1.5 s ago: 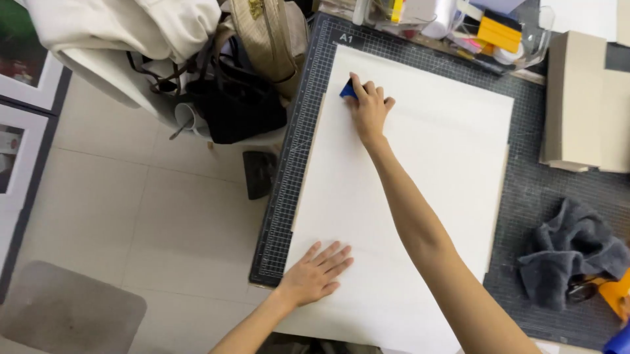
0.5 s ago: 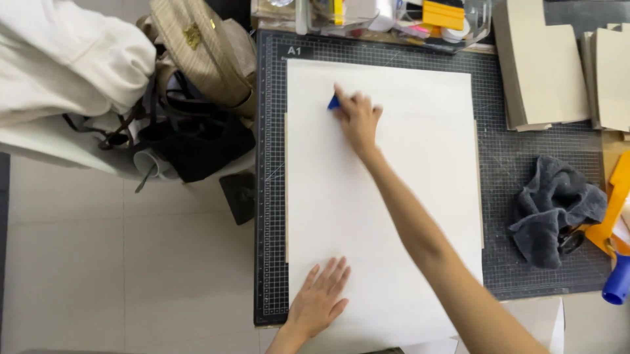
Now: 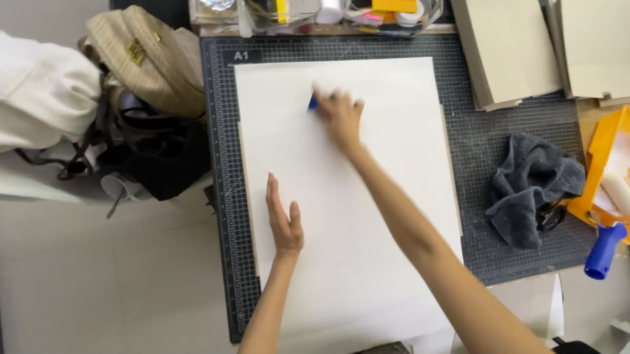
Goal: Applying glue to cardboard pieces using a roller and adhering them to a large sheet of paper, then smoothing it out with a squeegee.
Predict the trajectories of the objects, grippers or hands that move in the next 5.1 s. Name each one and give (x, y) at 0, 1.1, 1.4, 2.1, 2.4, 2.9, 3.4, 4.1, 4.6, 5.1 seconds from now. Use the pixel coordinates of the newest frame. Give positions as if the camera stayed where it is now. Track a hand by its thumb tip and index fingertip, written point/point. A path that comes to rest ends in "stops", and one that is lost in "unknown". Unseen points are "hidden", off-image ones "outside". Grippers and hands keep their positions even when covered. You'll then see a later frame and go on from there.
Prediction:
blue squeegee with black edge: (317, 102) (390, 186) (408, 121) (417, 131) (419, 154) (332, 95) (289, 108) (452, 186) (452, 231) (419, 228)
left hand: (291, 201)/(275, 178) (326, 194)/(310, 168) (328, 194)/(311, 168) (327, 191)/(310, 165) (320, 191)/(303, 166) (273, 199)/(256, 178) (275, 199)/(257, 179) (314, 167)/(311, 143) (334, 190)/(316, 148) (335, 194)/(320, 152)
right hand: (318, 123)/(312, 106) (398, 182)/(388, 171) (409, 131)/(405, 117) (420, 138)/(417, 120) (415, 164)/(422, 163) (330, 105)/(329, 97) (295, 117)/(294, 110) (434, 189)/(446, 183) (433, 233)/(437, 229) (404, 239)/(412, 226)

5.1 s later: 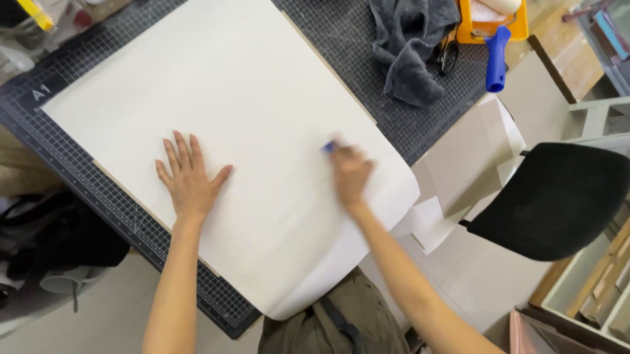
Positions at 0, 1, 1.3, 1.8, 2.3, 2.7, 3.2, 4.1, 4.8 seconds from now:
blue squeegee with black edge: (333, 148) (264, 16) (253, 24) (112, 127) (253, 39) (202, 84) (45, 180) (371, 144) (249, 263)
left hand: (232, 169)/(193, 139) (201, 143)/(163, 132) (197, 142)/(158, 130) (199, 148)/(160, 136) (187, 148)/(149, 143) (191, 149)/(153, 142) (192, 153)/(163, 149) (205, 147)/(171, 141) (206, 147)/(170, 142)
right hand: (326, 166)/(327, 149) (265, 27)/(249, 7) (258, 34)/(240, 21) (124, 133)/(91, 120) (254, 48)/(235, 41) (200, 82)/(191, 84) (52, 167)/(36, 174) (372, 149)/(360, 151) (243, 284)/(236, 286)

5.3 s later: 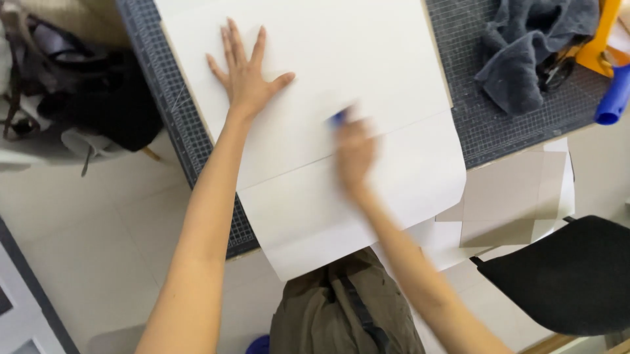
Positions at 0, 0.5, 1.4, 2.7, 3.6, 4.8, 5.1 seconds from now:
blue squeegee with black edge: (343, 117) (443, 96) outside (396, 116) (299, 10) (264, 159) outside
left hand: (297, 75)/(263, 27) (293, 59)/(265, 26) (287, 58)/(264, 22) (286, 58)/(264, 24) (254, 104)/(229, 87) (278, 177)/(246, 160) (267, 189)/(226, 178)
right hand: (348, 133)/(348, 123) (421, 106)/(440, 92) outside (394, 114)/(385, 105) (304, 33)/(299, 7) (274, 141)/(259, 129) (206, 14)/outside

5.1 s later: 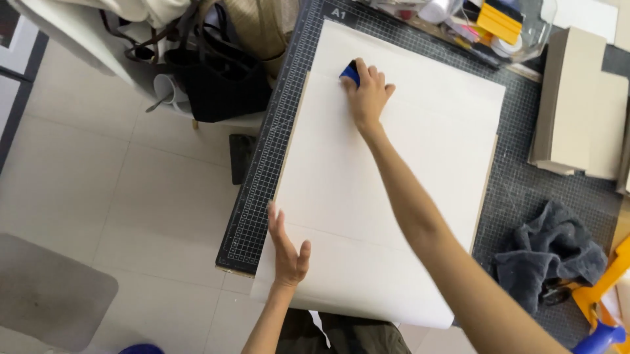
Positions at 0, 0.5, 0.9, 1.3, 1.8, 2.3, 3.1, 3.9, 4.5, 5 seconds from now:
blue squeegee with black edge: (353, 74) (318, 65) (301, 94) (363, 121) (334, 217) (340, 193) (330, 189) (339, 165) (321, 199) (357, 102)
left hand: (307, 240)/(281, 210) (296, 237)/(264, 210) (297, 235)/(266, 209) (290, 209)/(264, 191) (303, 211)/(296, 193) (301, 209)/(299, 190) (300, 204)/(290, 176) (298, 211)/(301, 188) stops
right hand: (341, 86)/(349, 69) (310, 81)/(314, 64) (304, 105)/(300, 87) (360, 128)/(374, 108) (330, 221)/(352, 212) (330, 195)/(353, 184) (330, 189)/(335, 172) (341, 173)/(336, 163) (332, 198)/(323, 192) (357, 114)/(355, 97)

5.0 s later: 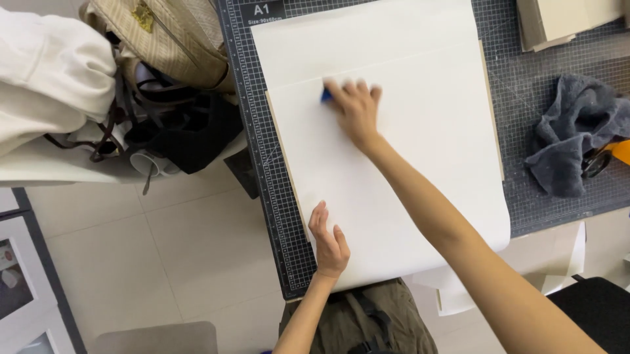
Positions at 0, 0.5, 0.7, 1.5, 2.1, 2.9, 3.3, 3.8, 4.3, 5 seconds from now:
blue squeegee with black edge: (330, 94) (322, 65) (327, 169) (272, 99) (366, 47) (447, 118) (390, 186) (467, 185) (466, 204) (459, 169)
large white paper sheet with cardboard backing: (386, 141) (386, 141) (386, 141) (386, 141) (386, 141) (386, 141) (386, 141) (386, 141) (386, 141) (411, 133)
left hand: (335, 228)/(329, 210) (334, 228)/(327, 209) (333, 229)/(324, 213) (383, 269)/(392, 261) (372, 233)/(367, 213) (342, 233)/(324, 209) (355, 241)/(336, 215) (370, 232)/(368, 214) (510, 153)/(499, 143) (527, 169)/(507, 155)
right hand: (336, 106)/(326, 92) (320, 84)/(320, 59) (332, 164)/(324, 154) (282, 107)/(265, 93) (373, 56)/(376, 50) (428, 133)/(433, 125) (394, 194)/(391, 189) (461, 189)/(471, 180) (460, 207)/(459, 193) (450, 172)/(453, 156)

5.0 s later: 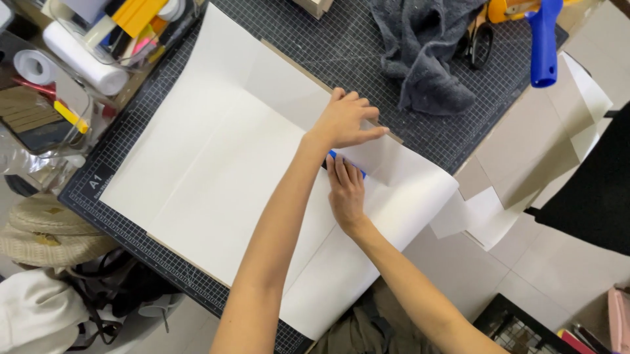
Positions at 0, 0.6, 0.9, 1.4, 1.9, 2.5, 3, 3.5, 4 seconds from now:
blue squeegee with black edge: (345, 164) (245, 98) (364, 146) (260, 88) (242, 72) (246, 72) (265, 74) (273, 32) (273, 32)
large white paper sheet with cardboard backing: (268, 179) (264, 171) (246, 180) (246, 180) (246, 180) (246, 180) (246, 180) (270, 200) outside
left hand: (389, 131)/(372, 123) (387, 128)/(380, 111) (237, 148)/(213, 132) (238, 155)/(207, 142) (236, 153)/(205, 141) (239, 154)/(209, 142) (238, 157)/(210, 144) (213, 256)/(206, 270) outside
right hand: (339, 173)/(329, 159) (242, 104)/(234, 90) (345, 153)/(349, 137) (260, 104)/(261, 90) (250, 89)/(247, 76) (247, 90)/(247, 73) (263, 85)/(261, 70) (332, 89)/(329, 74) (367, 207)/(363, 187)

